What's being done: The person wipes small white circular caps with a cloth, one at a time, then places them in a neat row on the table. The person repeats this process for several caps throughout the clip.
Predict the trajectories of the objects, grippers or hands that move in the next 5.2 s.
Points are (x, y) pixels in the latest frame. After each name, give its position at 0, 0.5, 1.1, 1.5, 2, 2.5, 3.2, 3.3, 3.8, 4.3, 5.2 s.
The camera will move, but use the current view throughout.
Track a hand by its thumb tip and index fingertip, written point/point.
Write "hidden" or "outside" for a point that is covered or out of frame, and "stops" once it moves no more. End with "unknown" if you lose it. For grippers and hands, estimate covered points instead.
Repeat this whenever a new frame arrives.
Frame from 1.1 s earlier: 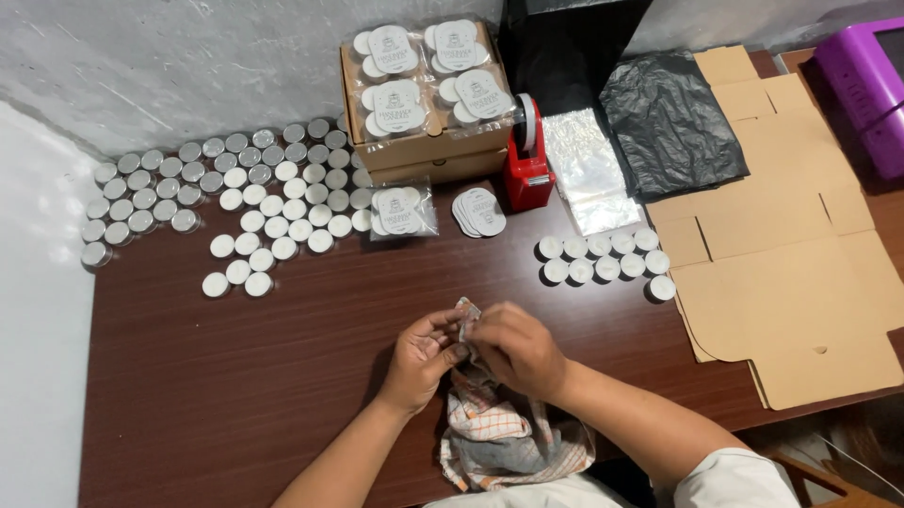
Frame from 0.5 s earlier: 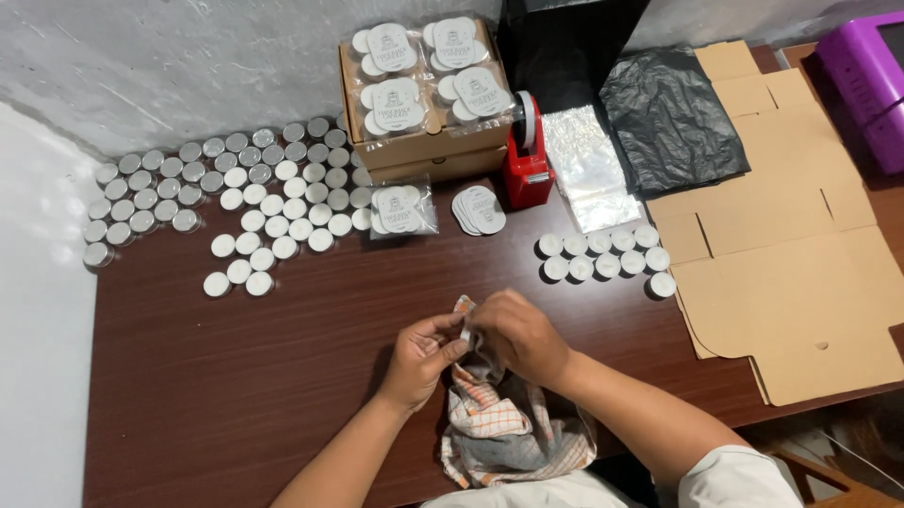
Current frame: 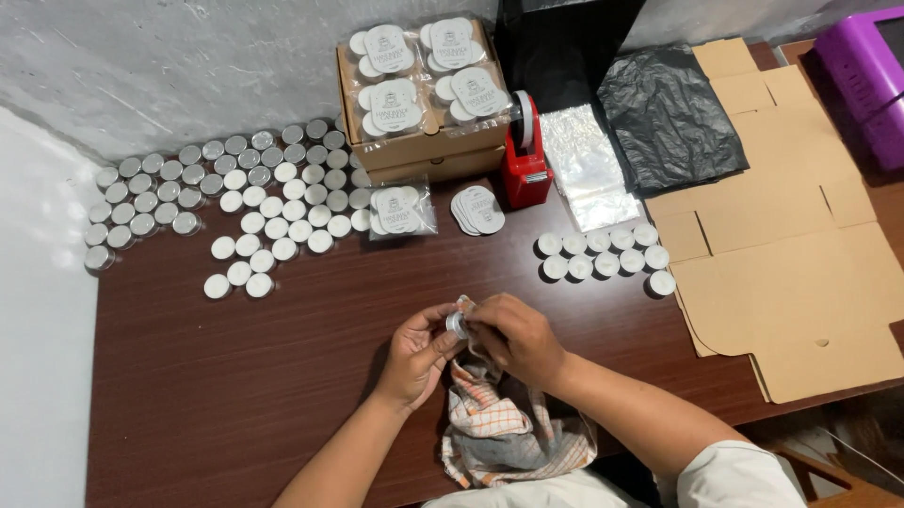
small white round cap: (455, 323) (455, 324) (454, 322) (459, 326) (461, 330) (461, 324) (462, 330) (462, 330) (496, 321) (632, 285) (632, 281)
orange and grey checked cloth: (504, 422) (503, 421) (504, 422) (504, 426) (503, 424) (504, 423) (507, 419) (509, 423) (510, 420) (521, 399) (338, 411)
left hand: (460, 332)/(457, 304) (458, 331)/(449, 312) (459, 330)/(450, 308) (461, 335)/(453, 314) (464, 337)/(459, 314) (463, 335)/(458, 312) (463, 335)/(461, 308) (462, 334)/(460, 307) (489, 364)/(475, 311) (510, 447)/(518, 361) (289, 432)/(296, 417)
right hand: (473, 318)/(464, 319) (472, 315)/(468, 316) (475, 319)/(471, 326) (467, 335)/(465, 339) (475, 325)/(472, 329) (464, 336)/(463, 343) (487, 302)/(481, 295) (479, 319)/(468, 312) (489, 329)/(485, 305) (623, 290)/(641, 286) (593, 306)/(596, 304)

